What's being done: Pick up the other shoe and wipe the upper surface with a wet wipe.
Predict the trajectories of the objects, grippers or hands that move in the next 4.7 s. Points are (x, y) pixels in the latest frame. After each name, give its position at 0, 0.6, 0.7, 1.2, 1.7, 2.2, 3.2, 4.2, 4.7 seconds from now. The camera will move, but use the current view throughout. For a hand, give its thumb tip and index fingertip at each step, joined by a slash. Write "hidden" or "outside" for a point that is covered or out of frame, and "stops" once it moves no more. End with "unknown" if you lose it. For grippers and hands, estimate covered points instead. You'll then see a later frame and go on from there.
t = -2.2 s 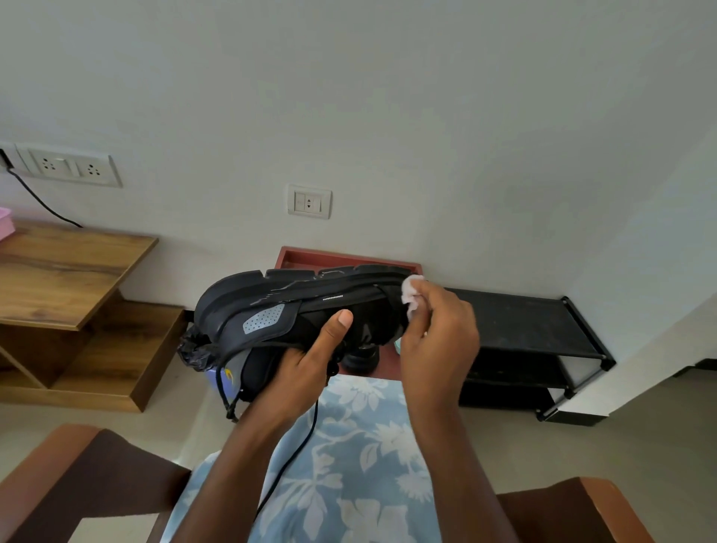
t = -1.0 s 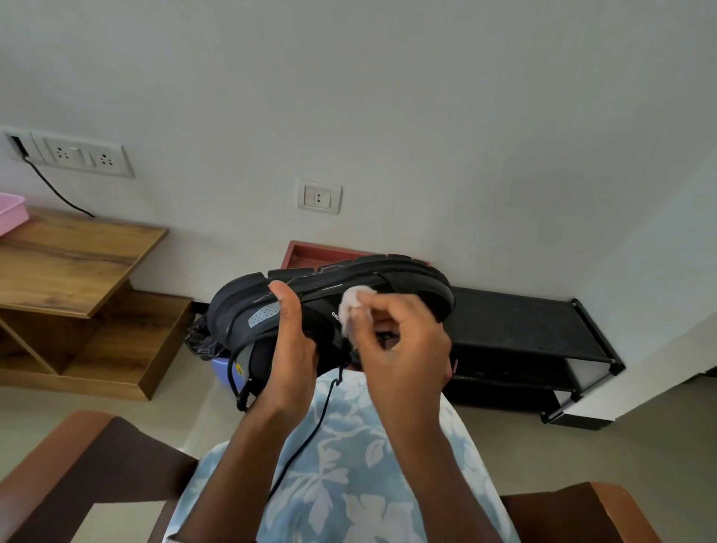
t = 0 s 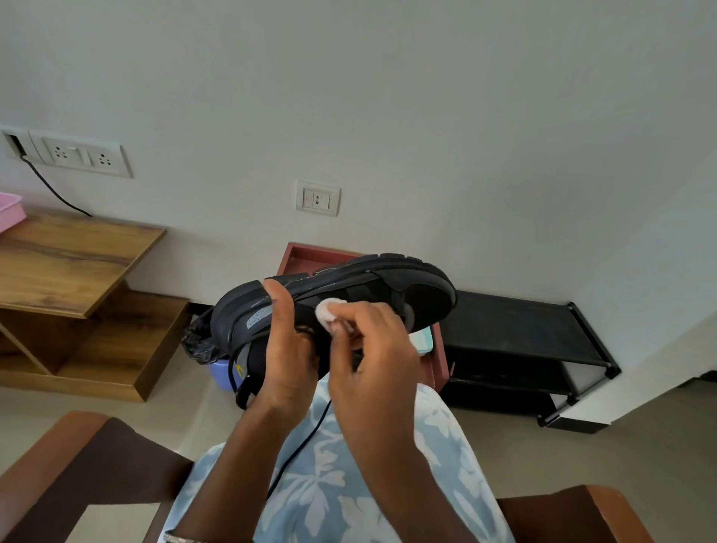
black sneaker: (334, 298) (326, 316) (325, 317) (331, 321) (332, 322) (334, 324) (337, 315) stops
white wet wipe: (328, 312) (300, 310) (338, 297) (360, 300) (339, 300) (337, 293) (385, 295) (379, 299) (352, 298)
left hand: (277, 288)/(361, 317) (312, 288)/(373, 315) (316, 293)/(361, 296) (325, 300)/(357, 293) (336, 304)/(365, 292) (374, 324)/(382, 299) (378, 323)/(393, 307) (361, 320)/(371, 303) (353, 315)/(373, 293)
right hand: (338, 320)/(335, 311) (328, 310)/(311, 305) (366, 300)/(343, 291) (384, 306)/(362, 299) (369, 297)/(348, 290) (355, 292)/(334, 281) (401, 297)/(382, 287) (389, 295)/(379, 287) (364, 295)/(361, 285)

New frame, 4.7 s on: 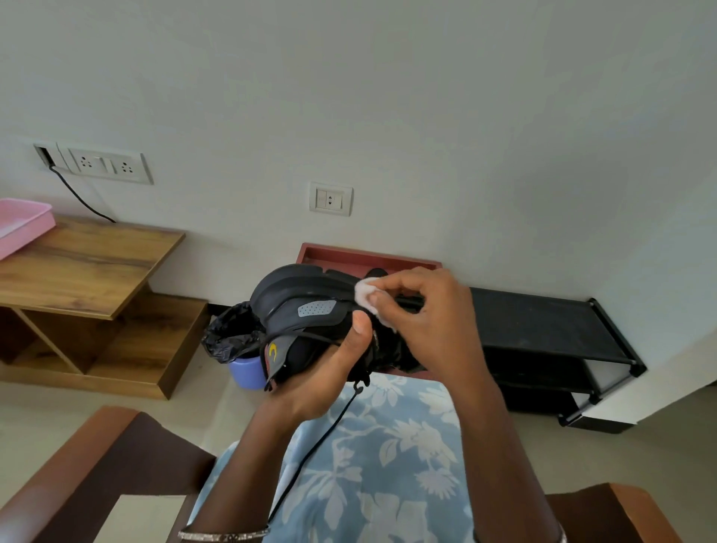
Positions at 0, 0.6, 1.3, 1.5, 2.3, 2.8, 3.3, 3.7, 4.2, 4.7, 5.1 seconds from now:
black sneaker: (350, 313) (352, 316) (351, 314) (356, 314) (354, 300) (360, 322) (360, 325) (356, 323) (353, 317) (352, 315) (353, 321)
white wet wipe: (366, 296) (387, 295) (378, 306) (348, 317) (341, 332) (319, 305) (311, 316) (355, 290) (388, 281) (398, 283) (349, 299)
left hand: (368, 311)/(387, 290) (347, 310)/(353, 301) (333, 284)/(387, 295) (320, 281)/(399, 315) (309, 279)/(380, 338) (342, 292)/(388, 300) (346, 294)/(367, 295) (349, 282)/(383, 309) (331, 277)/(372, 300) (319, 283)/(364, 307) (339, 292)/(378, 303)
right hand: (378, 293)/(375, 283) (399, 296)/(391, 286) (388, 307)/(378, 296) (359, 314)/(350, 302) (349, 331)/(347, 320) (326, 297)/(306, 294) (314, 305)/(297, 297) (353, 279)/(345, 276) (383, 271)/(377, 263) (401, 276)/(389, 268) (354, 292)/(342, 283)

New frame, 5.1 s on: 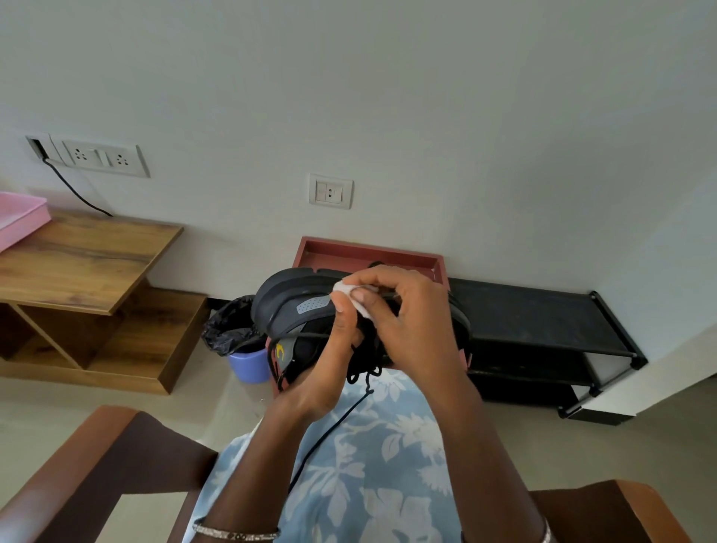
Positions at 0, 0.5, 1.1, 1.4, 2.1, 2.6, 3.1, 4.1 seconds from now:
black sneaker: (356, 318) (357, 318) (350, 311) (350, 292) (374, 266) (386, 226) (357, 218) (356, 244)
white wet wipe: (352, 296) (338, 295) (365, 303) (353, 309) (370, 315) (388, 237) (385, 315) (389, 272)
left hand: (342, 289)/(381, 299) (352, 298)/(393, 324) (325, 284)/(400, 303) (314, 276)/(399, 317) (324, 255)/(363, 265) (392, 333)/(394, 300) (380, 238)/(369, 248) (386, 267)/(412, 275)
right hand: (358, 288)/(345, 279) (353, 289)/(340, 285) (389, 297)/(381, 287) (360, 305)/(361, 300) (380, 312)/(383, 307) (404, 230)/(407, 227) (394, 304)/(399, 301) (401, 262)/(396, 257)

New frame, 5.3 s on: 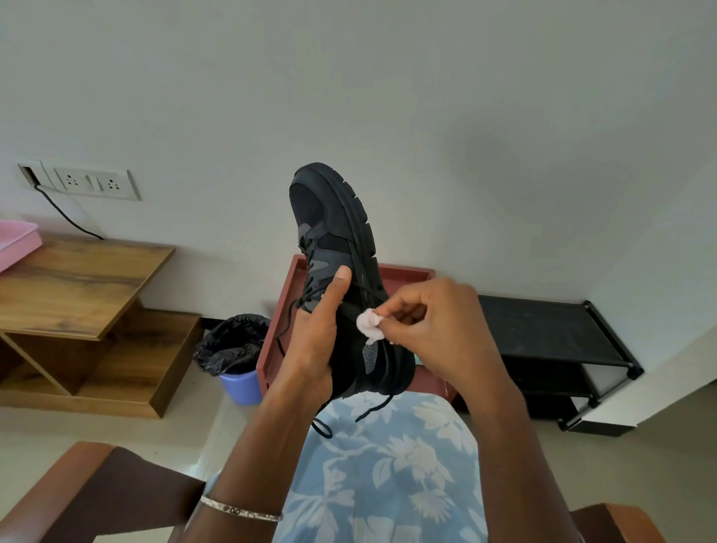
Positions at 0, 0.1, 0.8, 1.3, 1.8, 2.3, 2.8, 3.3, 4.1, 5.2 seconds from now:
black sneaker: (343, 272) (350, 272) (322, 271) (317, 261) (299, 252) (311, 259) (315, 260) (311, 265) (279, 269) (287, 274)
white wet wipe: (370, 326) (373, 289) (376, 341) (362, 337) (355, 348) (356, 327) (356, 292) (360, 311) (357, 291) (343, 298)
left hand: (353, 273)/(372, 283) (364, 276)/(380, 281) (343, 265)/(352, 274) (342, 263)/(346, 269) (326, 247)/(332, 260) (338, 255)/(345, 267) (350, 268)/(352, 274) (352, 264)/(349, 273) (309, 246)/(339, 271) (340, 269)/(354, 290)
right hand: (374, 309)/(372, 303) (378, 279)/(377, 276) (380, 340)/(378, 332) (373, 295)/(375, 293) (366, 317)/(358, 298) (368, 313)/(365, 302) (365, 280)/(358, 274) (368, 289)/(360, 284) (365, 308)/(360, 292) (355, 293)/(345, 280)

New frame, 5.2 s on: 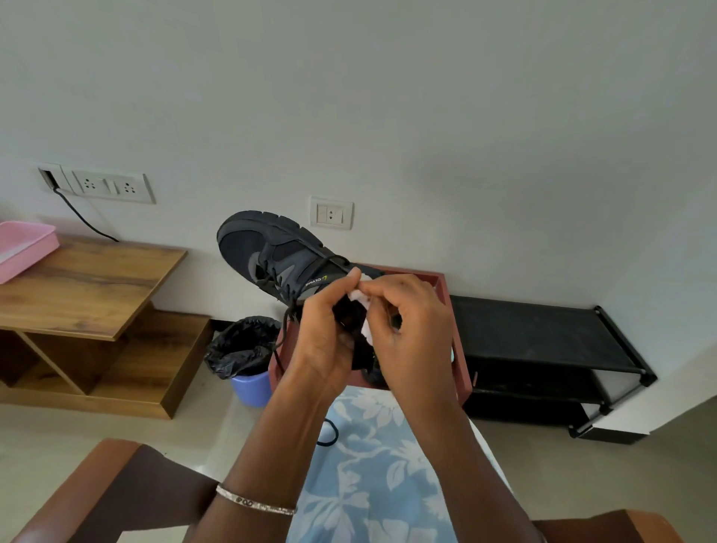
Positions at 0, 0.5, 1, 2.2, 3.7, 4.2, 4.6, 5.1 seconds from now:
black sneaker: (308, 277) (303, 273) (305, 276) (306, 264) (316, 280) (321, 286) (333, 290) (339, 288)
white wet wipe: (362, 300) (356, 338) (366, 319) (384, 302) (352, 293) (343, 286) (368, 265) (380, 266)
left hand: (359, 272)/(374, 293) (349, 256)/(373, 280) (347, 257)/(351, 276) (348, 251)/(351, 265) (299, 243)/(368, 278) (299, 247)/(353, 290) (309, 245)/(382, 263) (317, 239)/(382, 259)
right hand: (374, 296)/(364, 283) (371, 316)/(365, 300) (380, 311)/(377, 301) (409, 296)/(392, 293) (375, 295)/(362, 282) (363, 301)/(357, 285) (384, 278)/(383, 263) (403, 274)/(394, 253)

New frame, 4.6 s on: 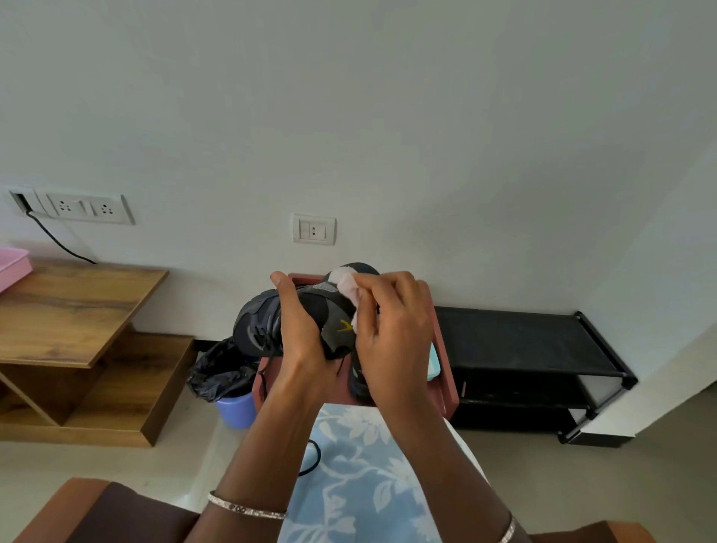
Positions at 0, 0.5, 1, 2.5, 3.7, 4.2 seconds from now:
black sneaker: (310, 311) (317, 309) (317, 312) (311, 290) (309, 295) (317, 292)
white wet wipe: (346, 284) (358, 285) (371, 291) (363, 292) (321, 309) (358, 291)
left hand: (285, 266)/(358, 282) (293, 260)/(358, 278) (294, 259)/(364, 277) (344, 265)/(381, 305) (338, 281)/(370, 334) (353, 284)/(369, 340)
right hand: (362, 296)/(361, 282) (380, 293)/(371, 272) (395, 285)/(386, 272) (378, 282)/(373, 282) (352, 316)/(339, 309) (381, 301)/(365, 293)

